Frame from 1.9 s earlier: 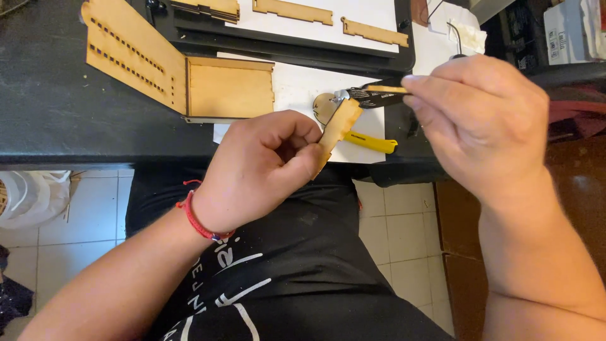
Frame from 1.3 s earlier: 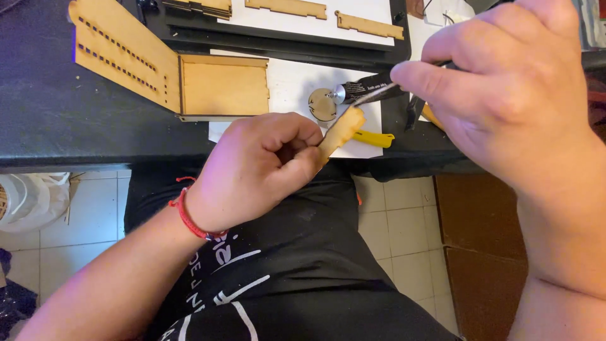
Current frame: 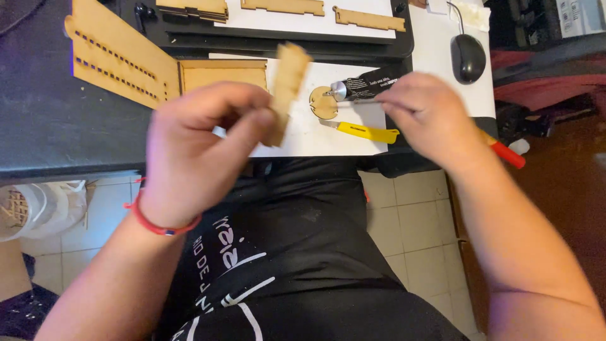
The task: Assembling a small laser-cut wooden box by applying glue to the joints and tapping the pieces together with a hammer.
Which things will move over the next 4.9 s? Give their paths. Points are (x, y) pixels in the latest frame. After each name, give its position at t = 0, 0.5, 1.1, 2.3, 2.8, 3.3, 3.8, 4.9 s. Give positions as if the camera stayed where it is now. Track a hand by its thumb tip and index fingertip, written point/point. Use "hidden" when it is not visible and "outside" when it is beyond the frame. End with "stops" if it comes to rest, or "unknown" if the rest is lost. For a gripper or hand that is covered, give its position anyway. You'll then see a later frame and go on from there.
laser-cut wooden box with hinged engraved lid: (185, 74) (185, 74) (185, 74) (185, 74) (192, 95) (191, 99) (196, 98) (198, 105)
small notched wooden side panel: (286, 93) (284, 84) (318, 119) (275, 96) (270, 95) (266, 96) stops
thin wooden glue applicator stick: (374, 100) (361, 111) hidden hidden hidden hidden hidden hidden
left hand: (273, 115)/(275, 112) (252, 80)/(251, 104) (289, 73)/(282, 102) (236, 145)/(217, 148) (208, 133)/(174, 124) (203, 125)/(177, 131) (201, 122)/(179, 121) (201, 121)/(181, 122)
right hand: (386, 103)/(376, 97) (367, 113)/(361, 99) (319, 106)/(321, 114) (287, 98)/(287, 110) (279, 98)/(281, 109) (278, 100)/(279, 111) (278, 97)/(276, 113) (273, 95)/(273, 110)

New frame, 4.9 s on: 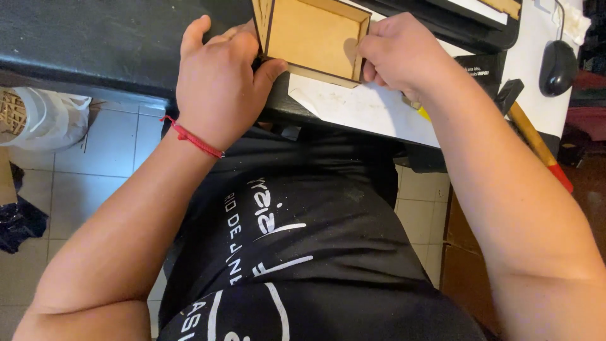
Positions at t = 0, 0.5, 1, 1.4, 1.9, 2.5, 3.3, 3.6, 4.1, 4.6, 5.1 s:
laser-cut wooden box with hinged engraved lid: (308, 40) (310, 32) (317, 22) (350, 30) (359, 28) (361, 31) outside (364, 13) outside (515, 66) outside
left hand: (279, 61)/(257, 57) (279, 64)/(257, 56) (281, 61)/(256, 50) (297, 81)/(289, 30) (290, 76)/(277, 7) (361, 101)/(385, 13) (364, 92)/(396, 28) (354, 95)/(400, 17) outside outside (421, 158)/(436, 47)
right hand: (372, 51)/(368, 70) (366, 44)/(370, 83) (378, 81)/(359, 68) (382, 90)/(355, 73) (376, 69)/(367, 97) (388, 88)/(364, 67) (381, 103)/(363, 56) (382, 100)/(371, 57) (376, 100)/(364, 56) (427, 155)/(470, 82) (447, 144)/(491, 78)

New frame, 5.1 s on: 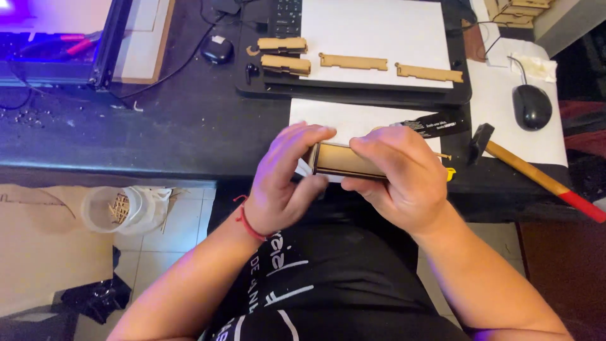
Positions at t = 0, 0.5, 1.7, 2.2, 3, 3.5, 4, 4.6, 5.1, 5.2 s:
laser-cut wooden box with hinged engraved lid: (348, 159) (360, 245) (362, 310) (366, 317) (322, 243) (353, 222) (343, 248) (354, 274) (349, 281) (345, 278)
left hand: (324, 191)/(324, 132) (310, 246)/(346, 221) outside/(344, 340) outside/(348, 337) (281, 223)/(298, 218) (313, 188)/(331, 151) (322, 226)/(330, 204) (355, 236)/(362, 225) (349, 242)/(348, 241) (345, 241)/(345, 238)
right hand: (340, 182)/(355, 143) (367, 272)/(364, 216) outside outside (364, 203)/(326, 183) (394, 189)/(328, 159) (381, 211)/(324, 199) (395, 211)/(340, 221) (389, 229)/(332, 237) (388, 230)/(332, 234)

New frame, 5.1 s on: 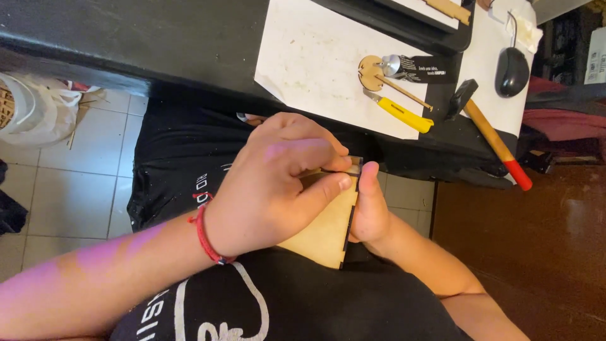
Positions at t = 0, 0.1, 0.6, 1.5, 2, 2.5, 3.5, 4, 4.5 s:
laser-cut wooden box with hinged engraved lid: (327, 223) (323, 219) (311, 215) (336, 184) (334, 190) (357, 181) (329, 163) (326, 167) (340, 108)
left hand: (344, 179)/(341, 177) (340, 177)/(338, 173) (321, 175)/(354, 157) (296, 164)/(327, 123) (286, 164)/(316, 150) (309, 171)/(340, 132) (293, 107)/(304, 97) (332, 198)/(348, 111) (287, 82)/(360, 64)
right hand: (375, 170)/(305, 172) (375, 171)/(306, 168) (347, 182)/(295, 186) (376, 176)/(354, 132) (375, 195)/(406, 137) (384, 203)/(433, 169) (345, 201)/(403, 144) (344, 184)/(344, 161) (355, 131)/(419, 22)

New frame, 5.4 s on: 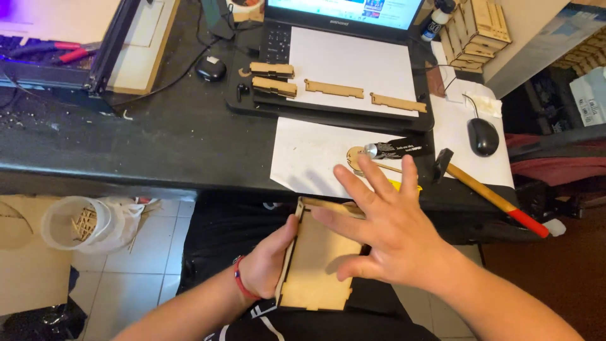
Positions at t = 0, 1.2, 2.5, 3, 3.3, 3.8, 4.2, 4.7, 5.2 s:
laser-cut wooden box with hinged engraved lid: (320, 256) (282, 188) (258, 165) (353, 155) (366, 152) (357, 155) (361, 153) (343, 189) (380, 168)
left hand: (293, 214)/(348, 231) (242, 184)/(297, 160) (224, 166)/(234, 118) (352, 206)/(334, 137) (356, 208)/(353, 145) (350, 229)/(360, 172) (350, 235)/(362, 223) (364, 231)/(356, 126) (371, 306)/(389, 286)
right hand: (338, 276)/(314, 210) (305, 302)/(296, 242) (350, 262)/(332, 258) (379, 168)/(352, 140) (404, 162)/(353, 136) (406, 161)/(344, 141) (410, 162)/(337, 140) (386, 202)/(344, 163) (430, 182)/(358, 144)

